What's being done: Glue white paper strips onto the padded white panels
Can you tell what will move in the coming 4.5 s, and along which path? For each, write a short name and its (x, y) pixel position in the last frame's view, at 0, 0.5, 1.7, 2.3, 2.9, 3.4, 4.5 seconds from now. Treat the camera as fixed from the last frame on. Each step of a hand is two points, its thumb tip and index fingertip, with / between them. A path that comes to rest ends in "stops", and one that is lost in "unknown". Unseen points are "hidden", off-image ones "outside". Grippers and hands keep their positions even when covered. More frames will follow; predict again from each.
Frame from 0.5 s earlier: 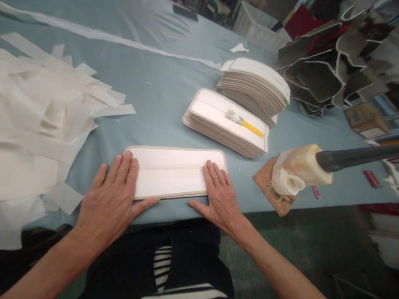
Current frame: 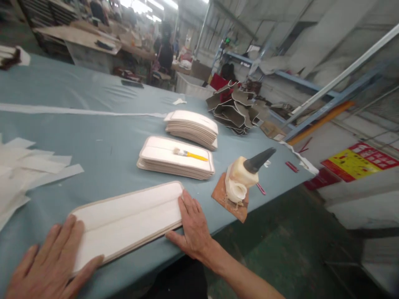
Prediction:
yellow-handled glue brush: (190, 154) (190, 154) (188, 143) (166, 141) (203, 147) (224, 147) (164, 129)
right hand: (164, 235)/(178, 198) (203, 163)/(202, 155) (185, 137)/(188, 144) (164, 133)/(165, 143) (203, 143)/(204, 150) (219, 144)/(221, 152) (163, 118)/(160, 129)

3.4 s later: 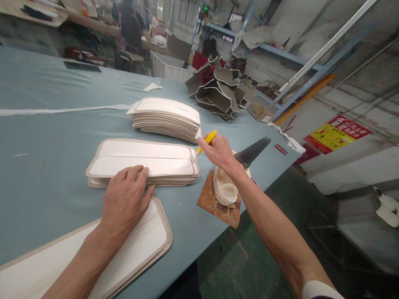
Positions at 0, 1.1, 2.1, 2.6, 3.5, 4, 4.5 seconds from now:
yellow-handled glue brush: (205, 144) (113, 130) (248, 173) (251, 189) (250, 194) stops
padded white panel with beige edge: (145, 159) (145, 159) (132, 147) (110, 155) (10, 188) outside (66, 279)
left hand: (150, 184)/(148, 170) (145, 184)/(147, 173) (141, 156)/(142, 152) unknown
right hand: (198, 140)/(203, 150) (106, 114)/(108, 130) (263, 166)/(248, 171) (250, 184)/(245, 189) (237, 198)/(237, 193) (240, 214)/(240, 206) (184, 243)/(185, 229)

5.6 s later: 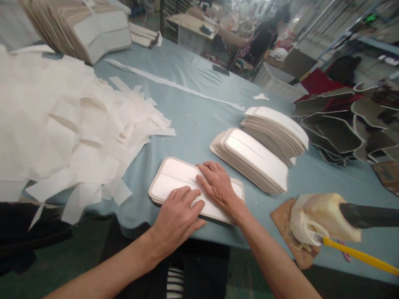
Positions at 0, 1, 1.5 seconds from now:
left hand: (201, 217)/(201, 203) (171, 196)/(168, 173) (164, 201)/(161, 181)
right hand: (198, 175)/(196, 167) (234, 225)/(243, 185) (238, 226)/(238, 189)

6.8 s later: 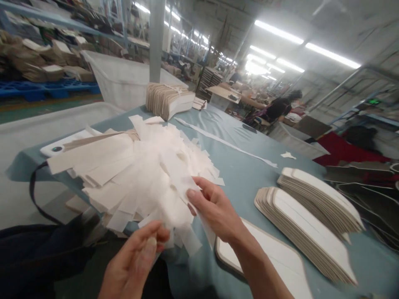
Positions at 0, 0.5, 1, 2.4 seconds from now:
white paper strip: (187, 189) (235, 274) (279, 262) (264, 248)
left hand: (153, 236)/(156, 226) (242, 263)/(236, 269) outside (230, 252)/(235, 247)
right hand: (185, 190)/(183, 194) (252, 281)/(244, 268) (285, 253)/(276, 263) (248, 235)/(261, 248)

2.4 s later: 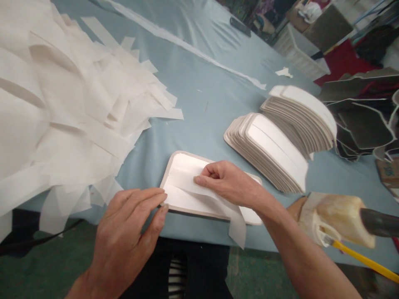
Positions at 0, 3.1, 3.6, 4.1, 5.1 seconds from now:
white paper strip: (209, 191) (186, 168) (190, 173) (196, 168) (196, 168)
right hand: (193, 179)/(208, 189) (261, 190)/(261, 199) (258, 191)/(260, 200) (270, 194)/(266, 189) (224, 221)/(246, 190)

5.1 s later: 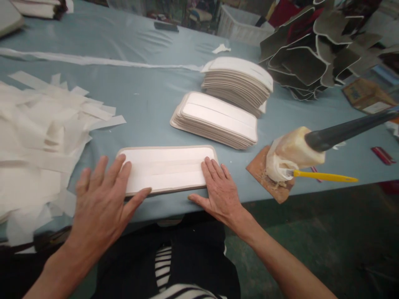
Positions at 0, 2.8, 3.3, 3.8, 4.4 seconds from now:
yellow-handled glue brush: (318, 176) (335, 168) (347, 180) (365, 179) (261, 88)
right hand: (188, 195)/(202, 163) (321, 158)/(304, 165) (336, 173)/(319, 177) (348, 173)/(336, 184) (261, 85)/(251, 97)

